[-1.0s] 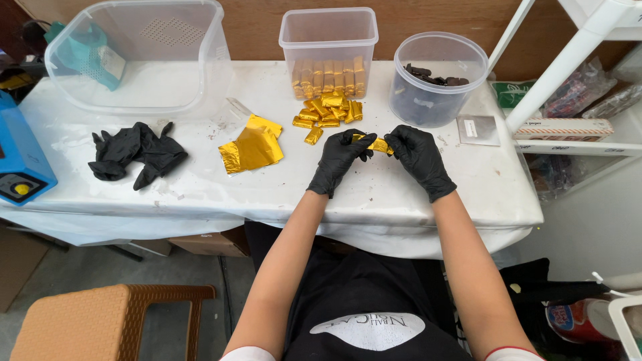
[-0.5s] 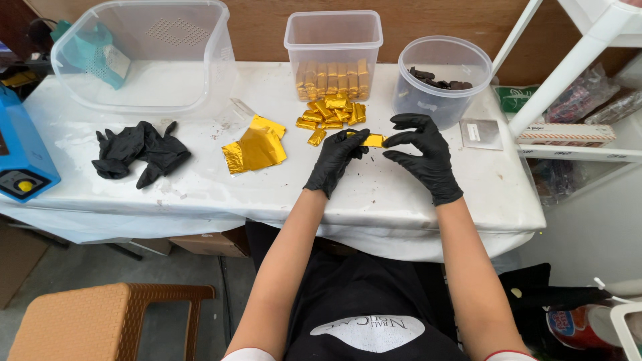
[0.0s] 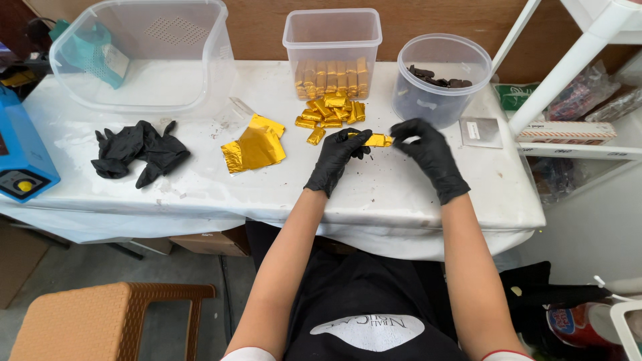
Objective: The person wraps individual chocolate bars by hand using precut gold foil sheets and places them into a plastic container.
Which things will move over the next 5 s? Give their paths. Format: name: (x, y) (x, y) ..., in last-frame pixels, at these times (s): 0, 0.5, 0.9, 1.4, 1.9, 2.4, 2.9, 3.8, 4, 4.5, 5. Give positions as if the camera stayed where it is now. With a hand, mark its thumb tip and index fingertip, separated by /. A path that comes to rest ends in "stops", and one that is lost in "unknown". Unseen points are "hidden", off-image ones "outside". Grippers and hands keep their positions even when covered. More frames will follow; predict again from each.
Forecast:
left hand: (370, 133)/(368, 136) (374, 136)/(371, 138) (375, 137)/(373, 141) (375, 136)/(372, 139) (375, 138)/(373, 140) (375, 139)/(373, 141) (371, 131)/(371, 143) (361, 132)/(363, 122) (371, 132)/(366, 122) (368, 139)/(367, 132) (368, 134)/(364, 140)
right hand: (390, 142)/(394, 128) (382, 150)/(389, 145) (384, 146)/(388, 148) (389, 140)/(395, 146) (394, 128)/(389, 143) (386, 138)/(387, 149) (387, 133)/(388, 147) (398, 131)/(395, 142) (394, 132)/(392, 143) (394, 134)/(392, 143) (387, 137)/(387, 149)

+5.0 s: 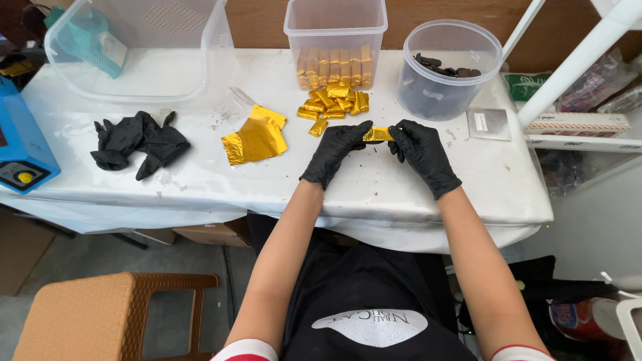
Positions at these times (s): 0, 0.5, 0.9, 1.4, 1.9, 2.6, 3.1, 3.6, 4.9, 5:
gold foil-wrapped chocolate bar: (379, 133) (382, 132) (391, 126) (387, 130) (388, 125) (384, 126) (383, 130) (387, 121) (381, 130) (379, 132)
left hand: (371, 124)/(368, 130) (372, 128)/(371, 129) (377, 131)/(376, 108) (367, 125)/(366, 118) (381, 123)/(389, 122) (377, 122)/(378, 119) (380, 120)/(375, 120) (393, 128)/(373, 106) (378, 131)/(366, 122) (380, 133)/(370, 117)
right hand: (391, 128)/(391, 140) (392, 126)/(391, 137) (404, 121)/(400, 131) (397, 127)/(393, 134) (399, 121)/(394, 130) (393, 124)/(391, 136) (384, 128)/(385, 140) (396, 123)/(392, 127) (376, 140)/(383, 116) (376, 141)/(383, 121)

